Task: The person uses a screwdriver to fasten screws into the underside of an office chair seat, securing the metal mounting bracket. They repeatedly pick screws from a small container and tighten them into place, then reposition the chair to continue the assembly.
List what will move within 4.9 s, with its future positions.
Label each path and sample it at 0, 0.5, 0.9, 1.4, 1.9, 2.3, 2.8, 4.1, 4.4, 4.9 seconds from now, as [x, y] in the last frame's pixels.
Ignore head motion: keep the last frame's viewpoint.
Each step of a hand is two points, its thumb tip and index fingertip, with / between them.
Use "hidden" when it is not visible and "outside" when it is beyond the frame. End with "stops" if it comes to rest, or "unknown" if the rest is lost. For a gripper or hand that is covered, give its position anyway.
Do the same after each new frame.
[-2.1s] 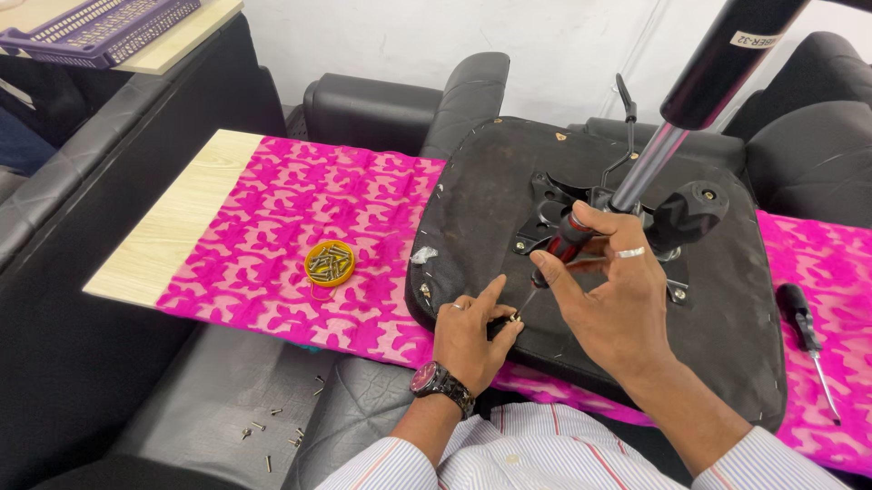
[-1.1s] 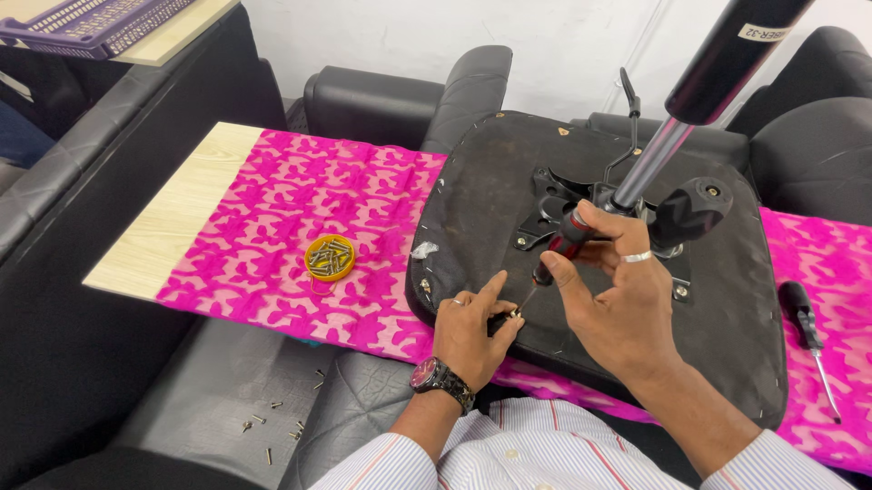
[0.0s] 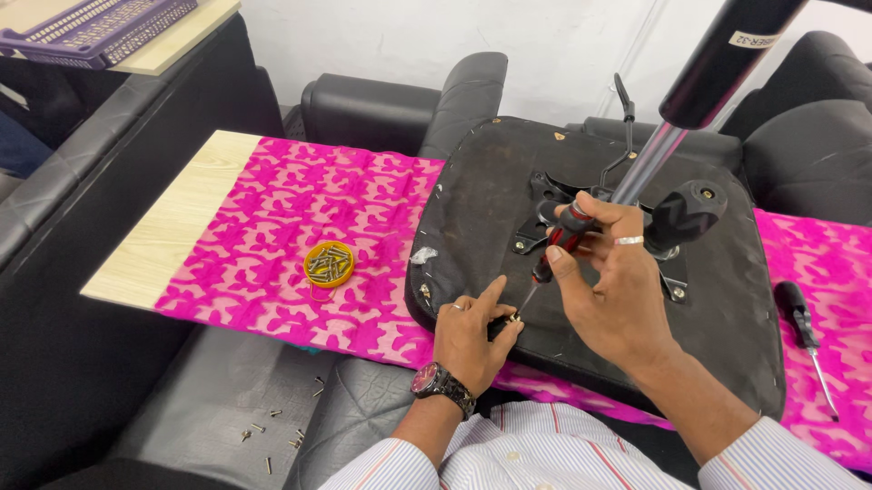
small metal screw: [515, 317] [514, 318] [514, 318] [515, 318] [523, 320] [527, 322] [539, 328] stops
left hand: [518, 326]/[502, 279] [517, 325]/[502, 278] [518, 325]/[502, 275] [518, 327]/[498, 275] [524, 328]/[502, 276] [525, 330]/[499, 276] [530, 333]/[513, 303] stops

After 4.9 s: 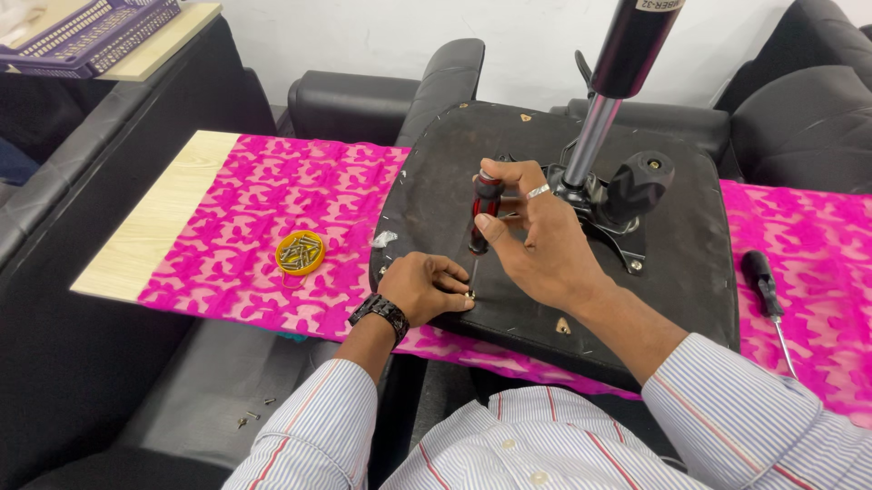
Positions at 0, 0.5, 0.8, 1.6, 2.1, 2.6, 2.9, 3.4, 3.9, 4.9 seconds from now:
right hand: [481, 220]/[486, 169] [475, 224]/[478, 174] [476, 211]/[486, 165] [472, 228]/[483, 175] [469, 230]/[485, 173] [465, 225]/[472, 170] [463, 226]/[471, 174] [472, 213]/[475, 173] [472, 224]/[484, 181] [470, 228]/[491, 184]

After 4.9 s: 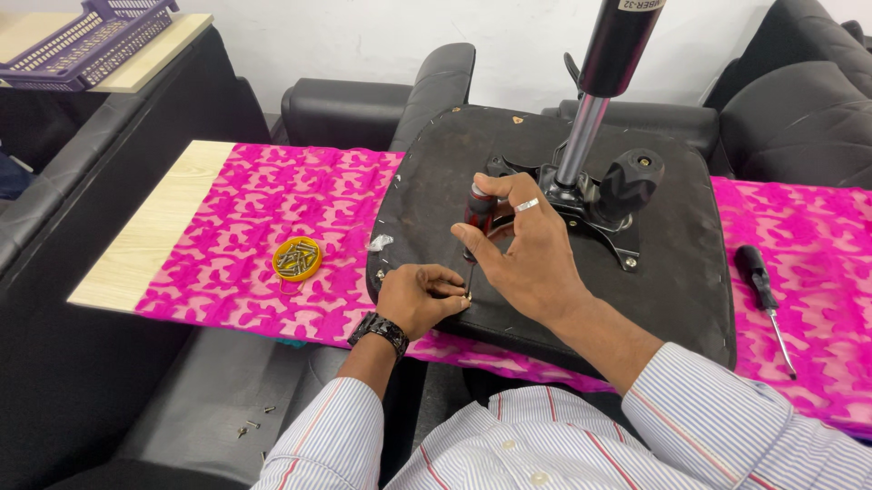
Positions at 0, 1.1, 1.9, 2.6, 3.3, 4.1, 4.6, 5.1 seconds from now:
red and black screwdriver: [476, 230] [457, 227] [458, 218] [456, 220] [461, 222] [458, 225] [456, 231] [459, 232]
small metal screw: [467, 295] [467, 295] [457, 294] [450, 289] stops
right hand: [463, 232]/[482, 188] [453, 238]/[452, 185] [453, 223]/[459, 172] [443, 221]/[461, 176] [463, 222]/[478, 179] [456, 226]/[470, 189] [448, 235]/[463, 188] [449, 233]/[466, 189]

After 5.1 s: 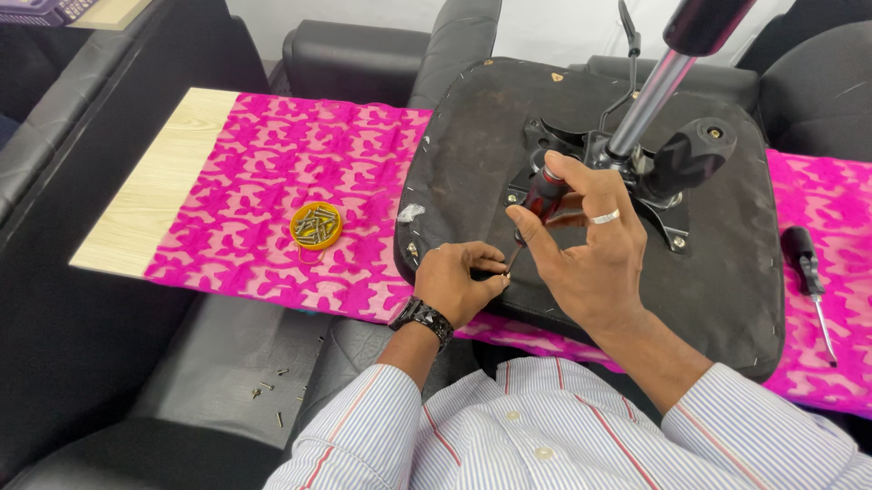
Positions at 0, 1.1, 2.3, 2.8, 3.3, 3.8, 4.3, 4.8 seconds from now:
red and black screwdriver: [534, 212] [538, 205] [526, 203] [525, 206] [538, 215] [597, 208] [574, 212] [542, 210]
right hand: [519, 213]/[550, 162] [527, 205]/[557, 145] [512, 196]/[544, 153] [512, 203]/[546, 158] [517, 203]/[557, 167] [596, 189]/[659, 155] [560, 207]/[607, 163] [529, 216]/[554, 165]

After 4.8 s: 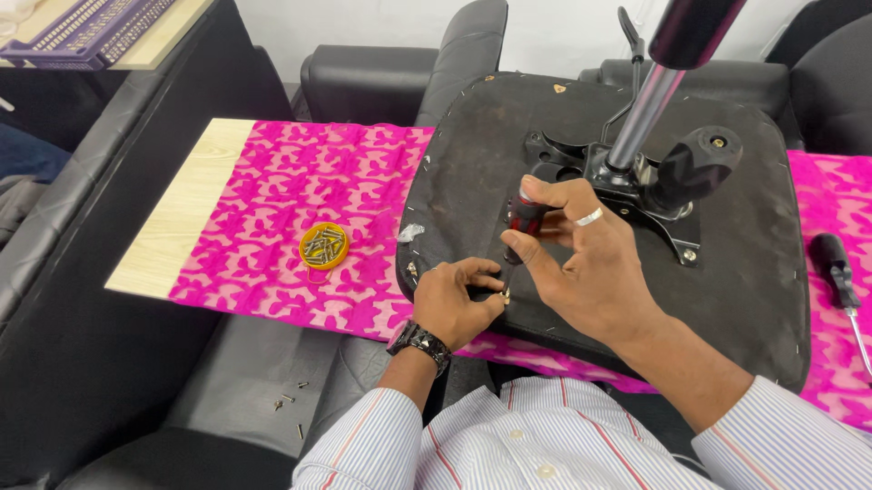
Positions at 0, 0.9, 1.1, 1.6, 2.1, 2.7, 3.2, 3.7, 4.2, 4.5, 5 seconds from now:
red and black screwdriver: [522, 231] [549, 214] [573, 235] [532, 272] [532, 271] [531, 267] [530, 266] [529, 265] [529, 263] [529, 266] [599, 276]
small metal screw: hidden hidden hidden hidden hidden hidden hidden hidden hidden [318, 210] [547, 217]
left hand: [496, 301]/[494, 271] [496, 297]/[492, 270] [496, 294]/[493, 269] [335, 255]/[329, 250] [311, 271]/[308, 267] [326, 254]/[318, 251] [332, 246]/[324, 241] [337, 238]/[314, 240] [314, 232]/[305, 241] [309, 206]/[309, 223] [544, 208]/[534, 214]
right hand: [511, 238]/[530, 187] [553, 183]/[592, 137] [562, 194]/[574, 166] [504, 286]/[520, 257] [501, 283]/[520, 252] [501, 277]/[518, 250] [500, 275]/[517, 251] [496, 272]/[516, 249] [498, 271]/[517, 248] [499, 273]/[518, 250] [553, 225]/[559, 238]

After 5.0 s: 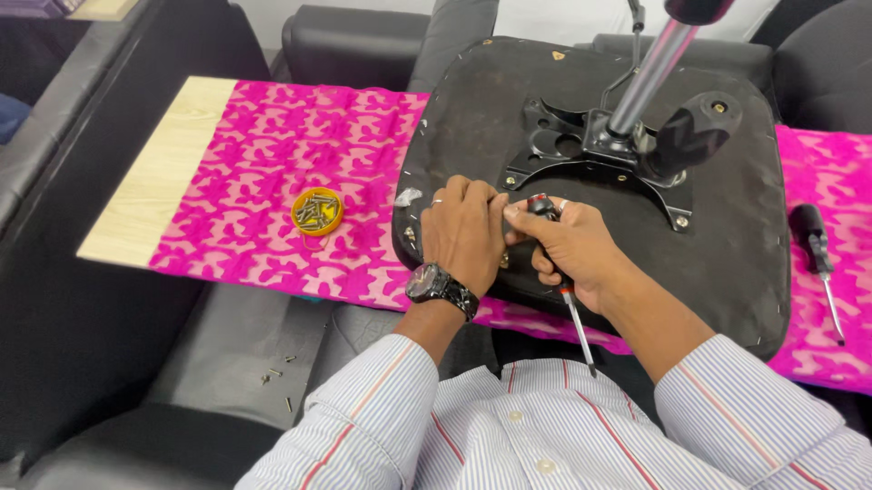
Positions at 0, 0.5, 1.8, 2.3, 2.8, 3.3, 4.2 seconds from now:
red and black screwdriver: [557, 259] [599, 275] [610, 292] [588, 267] [583, 272] [597, 317] [662, 236]
small metal screw: [505, 204] [547, 222] [494, 256] [566, 305] [566, 319] [563, 322] [580, 311]
left hand: [503, 196]/[493, 202] [541, 220]/[538, 228] [497, 255]/[494, 245] [567, 312]/[568, 295] [562, 328]/[568, 310] [564, 328]/[571, 304] [570, 318]/[552, 258]
right hand: [512, 212]/[518, 225] [560, 229]/[558, 228] [558, 266]/[567, 268] [557, 272]/[573, 267] [555, 277]/[581, 264] [578, 293]/[570, 268] [654, 228]/[725, 149]

